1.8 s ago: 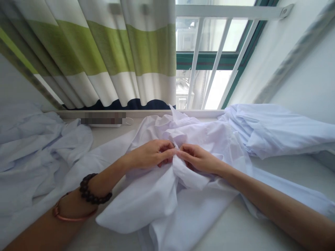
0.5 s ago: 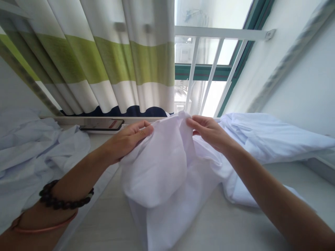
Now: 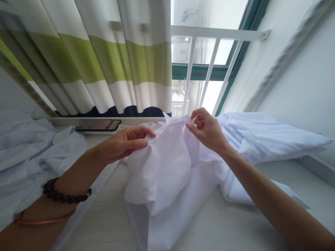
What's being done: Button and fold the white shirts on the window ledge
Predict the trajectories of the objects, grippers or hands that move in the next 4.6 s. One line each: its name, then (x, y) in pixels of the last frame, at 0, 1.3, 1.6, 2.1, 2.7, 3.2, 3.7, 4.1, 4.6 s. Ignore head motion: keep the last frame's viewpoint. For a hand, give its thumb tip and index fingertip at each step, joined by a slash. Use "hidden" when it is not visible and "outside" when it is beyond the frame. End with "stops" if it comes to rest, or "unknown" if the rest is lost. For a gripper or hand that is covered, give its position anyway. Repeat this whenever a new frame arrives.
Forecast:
white button-up shirt: (175, 174) (176, 177) (176, 177) (175, 177) (175, 175) (177, 178) (177, 182) stops
left hand: (150, 143)/(152, 136) (140, 133)/(145, 131) (138, 132)/(143, 128) (141, 133)/(144, 129) (126, 119)/(125, 114) (149, 132)/(147, 136) (164, 155)/(159, 153) (164, 155)/(165, 156) (162, 158)/(160, 164)
right hand: (187, 125)/(189, 123) (192, 141)/(189, 146) (196, 148)/(186, 147) (191, 139)/(187, 142) (195, 127)/(191, 129) (195, 125)/(197, 131) (176, 151)/(172, 143) (174, 156)/(175, 143) (176, 150)/(176, 147)

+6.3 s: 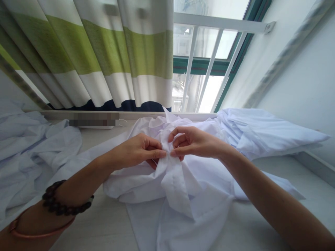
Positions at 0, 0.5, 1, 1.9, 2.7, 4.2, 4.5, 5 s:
left hand: (169, 156)/(163, 163) (169, 154)/(163, 163) (168, 152)/(163, 160) (170, 152)/(165, 160) (168, 144)/(161, 141) (166, 148)/(163, 157) (170, 158)/(162, 167) (169, 158)/(163, 169)
right hand: (172, 155)/(170, 146) (171, 152)/(170, 141) (169, 148)/(173, 139) (170, 152)/(176, 147) (170, 149)/(175, 152) (171, 149)/(172, 153) (169, 158)/(174, 161) (173, 162)/(180, 167)

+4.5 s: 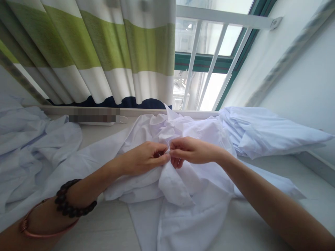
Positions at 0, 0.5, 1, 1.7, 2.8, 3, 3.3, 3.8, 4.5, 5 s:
white button-up shirt: (176, 178) (176, 180) (176, 181) (181, 190) (182, 185) (182, 185) (181, 184) (183, 182) stops
left hand: (171, 156)/(163, 164) (171, 155)/(164, 166) (172, 167)/(163, 179) unknown
right hand: (171, 155)/(175, 159) (174, 159)/(182, 164) (174, 167)/(179, 172) (198, 150)/(197, 156) (195, 130)/(192, 134) (187, 126)/(189, 136) (181, 132)/(178, 122) (185, 118)/(182, 123) (186, 115)/(186, 122) (192, 118)/(185, 118)

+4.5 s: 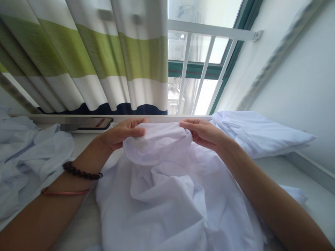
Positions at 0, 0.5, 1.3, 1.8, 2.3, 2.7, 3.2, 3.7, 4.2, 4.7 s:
white button-up shirt: (177, 191) (176, 190) (175, 193) (175, 192) (175, 193) (176, 192) (176, 193) (176, 189) (170, 167) (167, 163)
right hand: (179, 122)/(179, 129) (184, 125)/(178, 125) (176, 130)/(178, 137) (180, 126)/(173, 127) (188, 131)/(180, 126) (182, 132)/(181, 130) (183, 130)/(180, 133) (192, 123)/(182, 129) (189, 93)/(189, 97) (166, 107)/(170, 103)

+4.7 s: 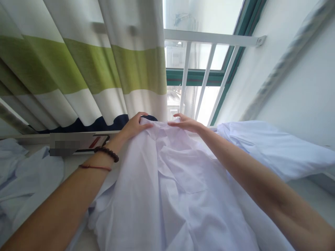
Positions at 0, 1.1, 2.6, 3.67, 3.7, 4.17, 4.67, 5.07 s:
white button-up shirt: (173, 188) (169, 183) (175, 216) (170, 195) (171, 194) (169, 198) (171, 196) (168, 184)
right hand: (169, 122)/(173, 116) (173, 124)/(173, 119) (189, 175)/(189, 156) (176, 130)/(174, 128) (176, 129)/(174, 128) (176, 129)/(174, 128) (177, 121)/(177, 120) (171, 119)/(172, 115)

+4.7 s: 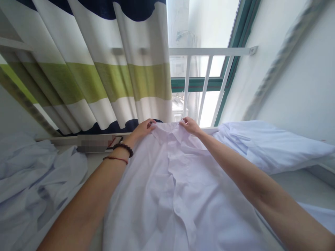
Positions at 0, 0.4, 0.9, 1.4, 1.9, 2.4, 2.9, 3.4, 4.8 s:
white button-up shirt: (178, 190) (174, 179) (179, 189) (179, 197) (181, 199) (184, 201) (183, 203) (182, 195) (182, 189)
left hand: (154, 128)/(155, 125) (155, 124)/(155, 118) (161, 145)/(166, 145) (169, 148)/(170, 147) (168, 152)/(166, 155) (169, 177)/(169, 162) (169, 179)/(170, 162) (167, 149)/(164, 143) (166, 123)/(165, 124)
right hand: (180, 122)/(181, 122) (176, 121)/(177, 118) (173, 168)/(168, 158) (172, 182)/(165, 169) (179, 191)/(175, 177) (184, 181)/(182, 173) (188, 214)/(178, 186) (181, 145)/(183, 138) (166, 151)/(164, 151)

